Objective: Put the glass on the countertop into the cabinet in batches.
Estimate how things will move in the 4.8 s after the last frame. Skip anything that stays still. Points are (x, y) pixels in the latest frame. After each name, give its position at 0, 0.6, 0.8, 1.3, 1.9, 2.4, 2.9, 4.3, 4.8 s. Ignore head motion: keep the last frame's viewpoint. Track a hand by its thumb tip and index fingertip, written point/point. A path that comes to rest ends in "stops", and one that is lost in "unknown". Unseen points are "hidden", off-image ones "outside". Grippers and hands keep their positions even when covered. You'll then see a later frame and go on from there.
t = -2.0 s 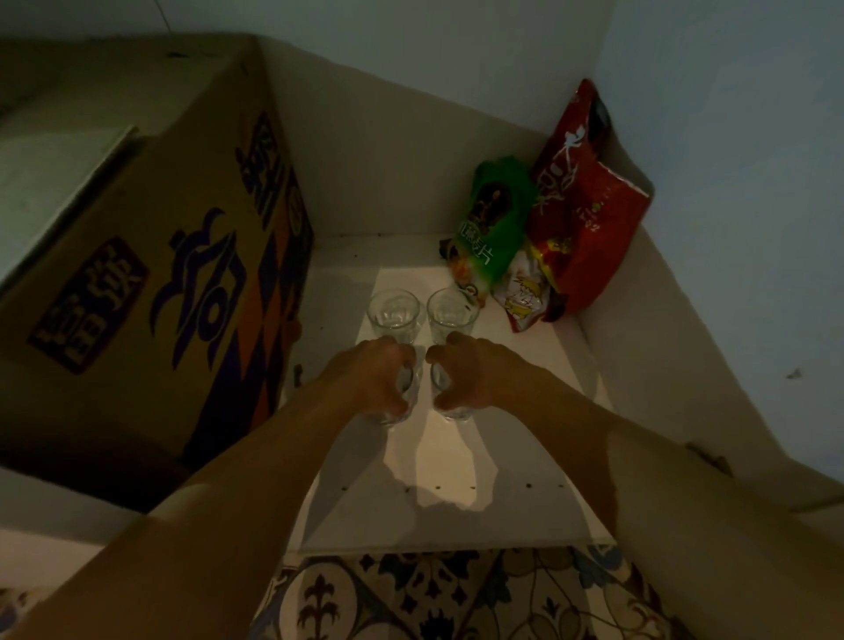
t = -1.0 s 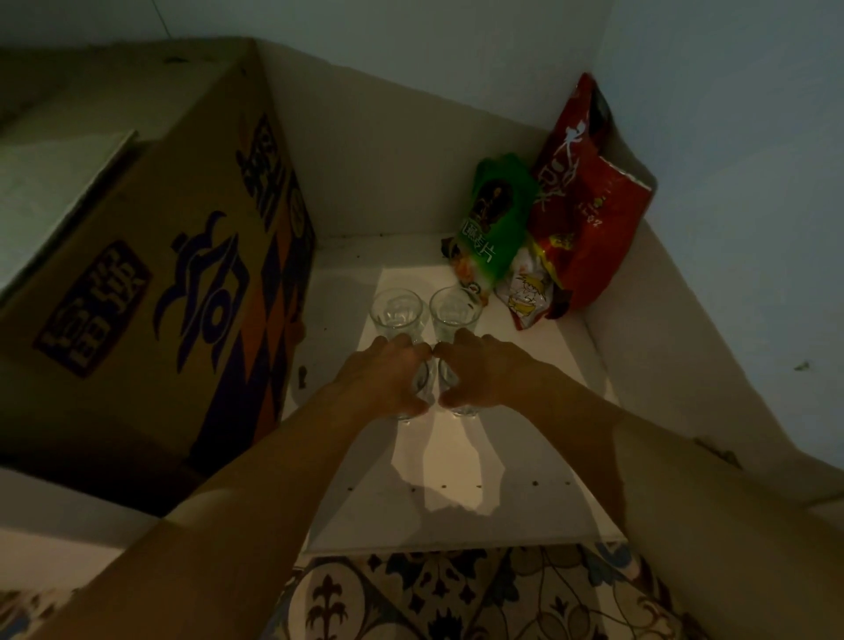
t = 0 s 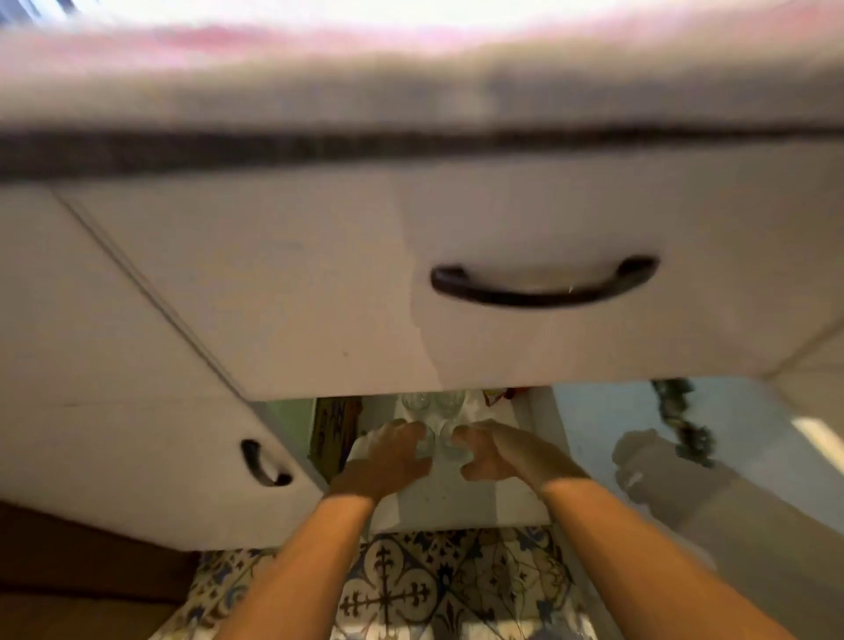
tall clear glass: hidden outside outside outside outside outside outside hidden (237, 548)
tall clear glass: hidden outside outside outside outside outside outside hidden (551, 471)
left hand: (429, 458)/(425, 435) (443, 461)/(439, 394) (429, 86)/(415, 105) unknown
right hand: (465, 474)/(460, 446) (517, 470)/(468, 417) unknown

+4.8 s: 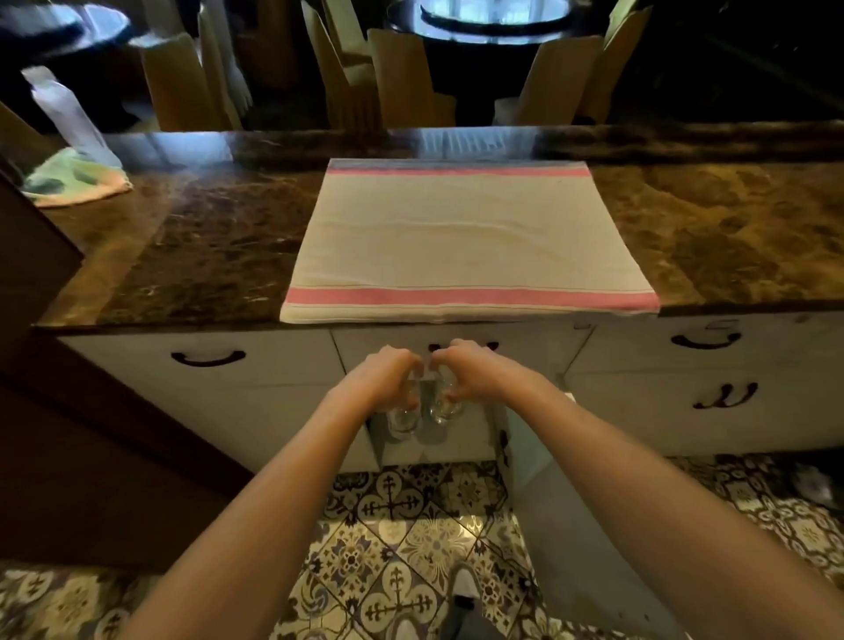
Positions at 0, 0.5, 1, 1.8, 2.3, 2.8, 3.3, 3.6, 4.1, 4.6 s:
tall clear glass: (402, 406) (414, 422) (408, 437) (418, 428) stops
tall clear glass: (447, 396) (451, 422) (441, 431) stops
left hand: (415, 400)/(425, 371) (421, 425)/(423, 401) (416, 442)/(416, 427) (423, 432)/(424, 416) (422, 434)/(424, 418) (421, 434)/(423, 418) (422, 434)/(424, 417) (423, 435)/(425, 416) (423, 421)/(420, 408) (424, 424)/(420, 411)
right hand: (447, 393)/(428, 364) (451, 424)/(438, 400) (438, 434)/(431, 425) (433, 432)/(430, 418) (432, 430)/(428, 417) (434, 432)/(430, 418) (434, 433)/(430, 417) (433, 434)/(430, 416) (432, 424)/(434, 411) (443, 430)/(440, 417)

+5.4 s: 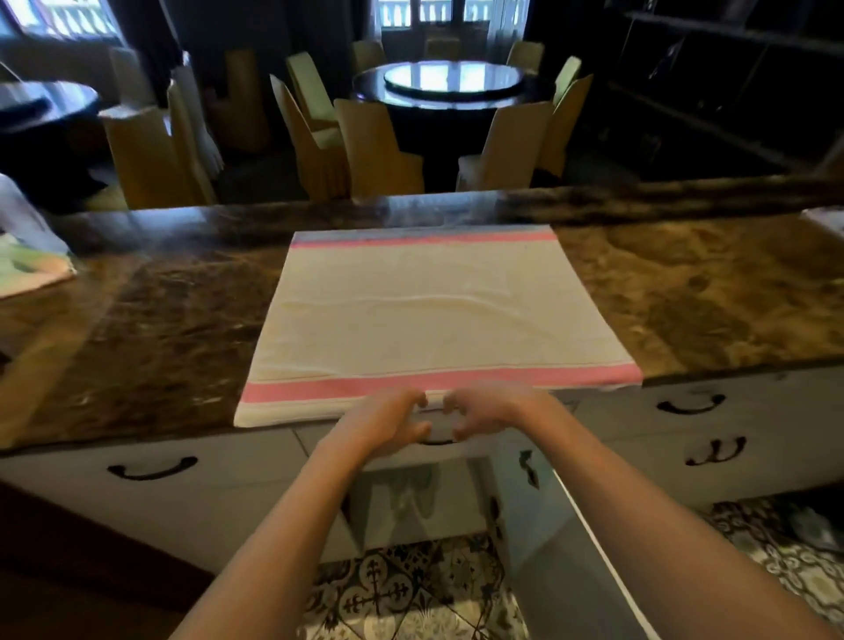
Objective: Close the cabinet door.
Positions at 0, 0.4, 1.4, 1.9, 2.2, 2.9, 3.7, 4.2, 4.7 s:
white cabinet door: (574, 574) (574, 574) (574, 574) (593, 612) (585, 611) (544, 618) (442, 546) (430, 524) (433, 513)
left hand: (428, 425)/(425, 399) (423, 313)/(411, 270) (484, 399)/(484, 348) (486, 398)/(487, 349) (487, 398)/(487, 349) (485, 400)/(485, 351) (383, 410)/(390, 358) (354, 412)/(361, 358) (354, 411)/(360, 358)
right hand: (453, 432)/(444, 406) (433, 320)/(425, 280) (517, 413)/(521, 384) (594, 550)/(596, 523) (625, 596)/(615, 580) (558, 619)/(553, 613) (428, 523)/(434, 538) (385, 522)/(393, 527) (348, 523)/(360, 528)

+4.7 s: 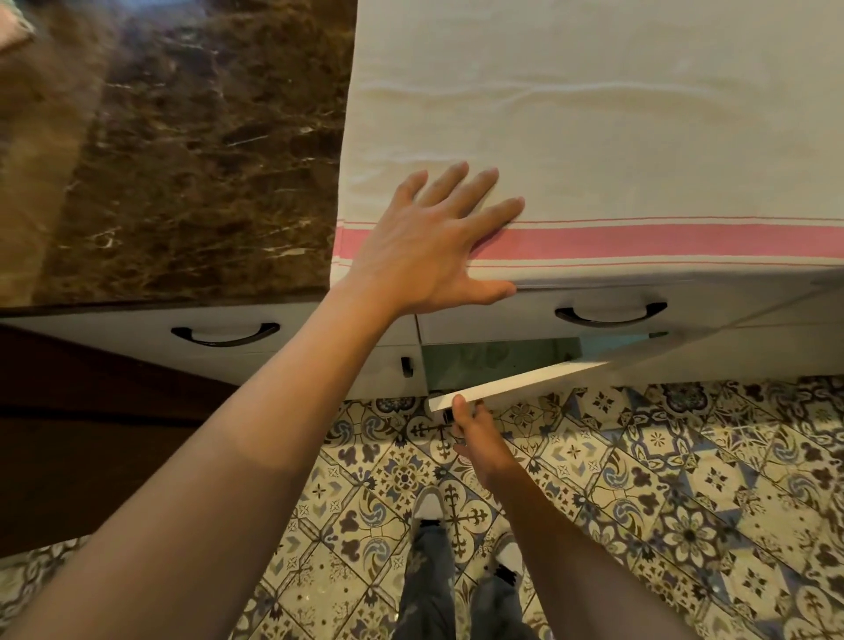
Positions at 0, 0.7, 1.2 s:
white cabinet door: (541, 384) (544, 359) (546, 355)
right hand: (456, 397)/(462, 396) (441, 361)/(449, 359) (438, 350)/(453, 348)

